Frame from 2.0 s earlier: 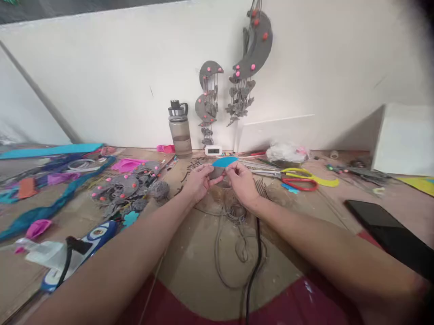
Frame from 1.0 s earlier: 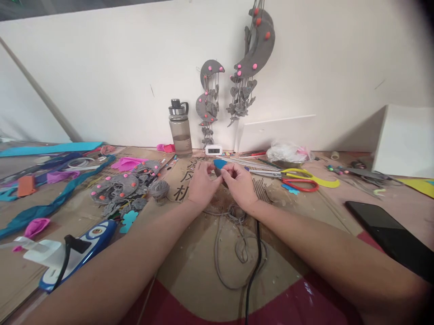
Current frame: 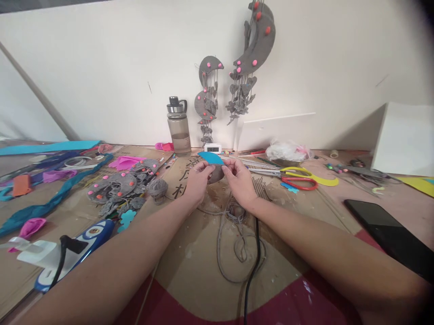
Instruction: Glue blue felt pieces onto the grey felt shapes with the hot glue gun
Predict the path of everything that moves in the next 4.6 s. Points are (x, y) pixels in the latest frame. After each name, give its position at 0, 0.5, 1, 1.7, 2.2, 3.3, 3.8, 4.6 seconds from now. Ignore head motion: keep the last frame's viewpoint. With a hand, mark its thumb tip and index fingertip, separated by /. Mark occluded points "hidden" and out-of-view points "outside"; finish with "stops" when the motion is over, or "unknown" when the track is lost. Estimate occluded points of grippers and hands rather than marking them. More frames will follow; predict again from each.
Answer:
left hand: (216, 166)/(212, 172) (215, 166)/(212, 170) (214, 163)/(215, 166) stops

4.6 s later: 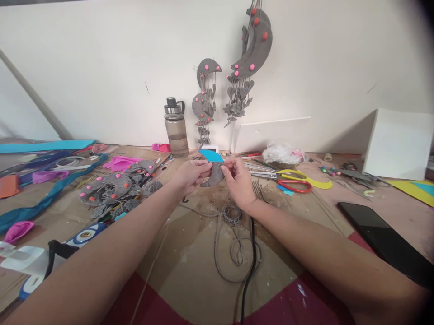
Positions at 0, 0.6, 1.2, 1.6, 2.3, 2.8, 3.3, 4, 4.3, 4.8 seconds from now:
blue felt crescent partly wrapped in grey yarn: (214, 165) (212, 163) (211, 164) (198, 163) (209, 164) (212, 164) stops
grey yarn strand: (230, 226) (230, 225) (230, 225) (228, 238) (228, 227) stops
left hand: (217, 164)/(215, 168) (216, 163)/(212, 165) (212, 163)/(208, 166) (195, 162)/(194, 162) (209, 164)/(206, 166) (213, 164)/(211, 167) (211, 165)/(211, 166) stops
right hand: (223, 167)/(225, 165) (222, 167)/(224, 162) (223, 167)/(222, 166) (199, 191)/(196, 195) (220, 166)/(222, 163) (222, 165)/(223, 168) (220, 167)/(224, 163) (221, 167)/(223, 167) stops

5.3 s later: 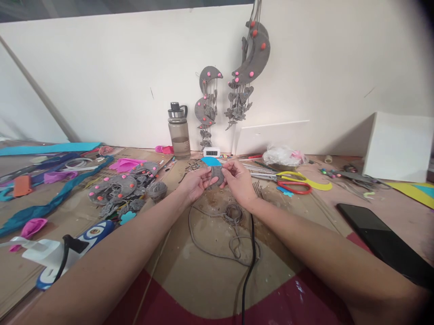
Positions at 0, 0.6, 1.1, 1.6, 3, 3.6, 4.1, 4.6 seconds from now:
blue felt crescent partly wrapped in grey yarn: (214, 168) (203, 162) (202, 162) (198, 160) (197, 159) stops
blue hot glue gun: hidden (233, 172) (228, 168) (223, 162) (221, 163) (223, 162) (225, 161) (227, 160)
left hand: (212, 169)/(212, 168) (202, 162)/(201, 166) (201, 161)/(200, 165) (201, 160)/(198, 164) (199, 161)/(199, 163) (198, 161)/(197, 163) (196, 158)/(194, 162) (195, 158)/(192, 163)
right hand: (222, 169)/(224, 170) (231, 170)/(237, 169) unknown

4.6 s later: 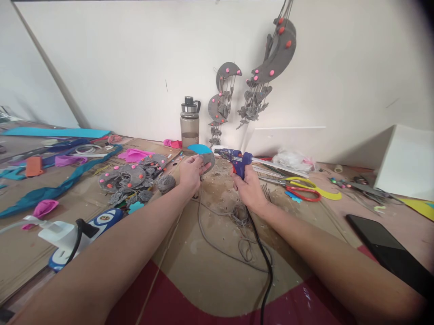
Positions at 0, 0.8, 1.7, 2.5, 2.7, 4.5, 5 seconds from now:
blue felt crescent partly wrapped in grey yarn: (205, 154) (206, 154) (202, 148) (217, 156) (218, 157) (215, 148) (225, 152)
blue hot glue gun: (239, 160) (241, 159) (259, 137) (267, 138) (266, 139) (242, 172) (249, 171)
left hand: (206, 154)/(202, 160) (207, 155)/(202, 160) (206, 151)/(205, 144) (214, 160)/(217, 155) (213, 160)/(218, 156) (214, 153)/(212, 155) (223, 158)/(223, 160)
right hand: (233, 173)/(232, 169) (234, 173)/(233, 167) (248, 153)/(250, 155) (264, 147)/(263, 158) (262, 149)/(259, 157) (241, 169)/(246, 173) (231, 159)/(232, 165)

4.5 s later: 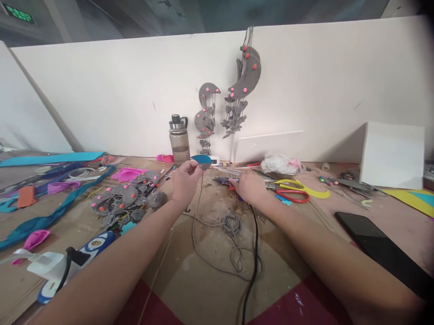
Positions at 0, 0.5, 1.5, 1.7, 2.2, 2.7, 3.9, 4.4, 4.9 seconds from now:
blue felt crescent partly wrapped in grey yarn: (201, 162) (210, 165) (213, 170) (213, 170) (213, 170) (214, 170) (211, 175) stops
left hand: (201, 167)/(200, 169) (209, 171)/(210, 172) (215, 172)/(209, 175) (214, 172)/(208, 175) (215, 172)/(208, 176) (213, 171)/(210, 175) (209, 177)/(209, 177) (208, 176)/(208, 178) (212, 177)/(212, 178)
right hand: (230, 179)/(236, 182) (216, 171)/(219, 177) (226, 170)/(224, 172) (226, 170)/(225, 170) (225, 171)/(224, 173) (225, 171)/(224, 173) (219, 178)/(219, 180) stops

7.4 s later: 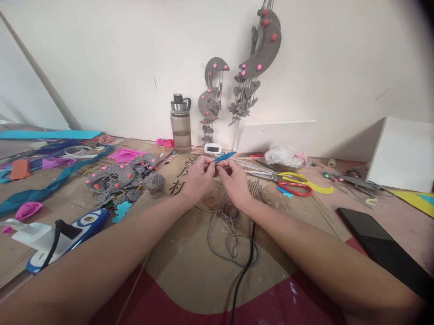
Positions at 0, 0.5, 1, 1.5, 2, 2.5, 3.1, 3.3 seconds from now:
blue felt crescent partly wrapped in grey yarn: (222, 160) (222, 160) (202, 151) (196, 149) (198, 151) stops
blue hot glue gun: hidden hidden (232, 174) (234, 168) (224, 155) (220, 159) stops
left hand: (215, 164)/(215, 164) (214, 162)/(214, 163) (194, 154)/(193, 156) (191, 153)/(189, 153) (192, 154)/(191, 154) stops
right hand: (219, 167)/(217, 167) (220, 165)/(217, 170) (228, 163)/(232, 165) (236, 175)/(238, 177) (218, 169)/(218, 161) stops

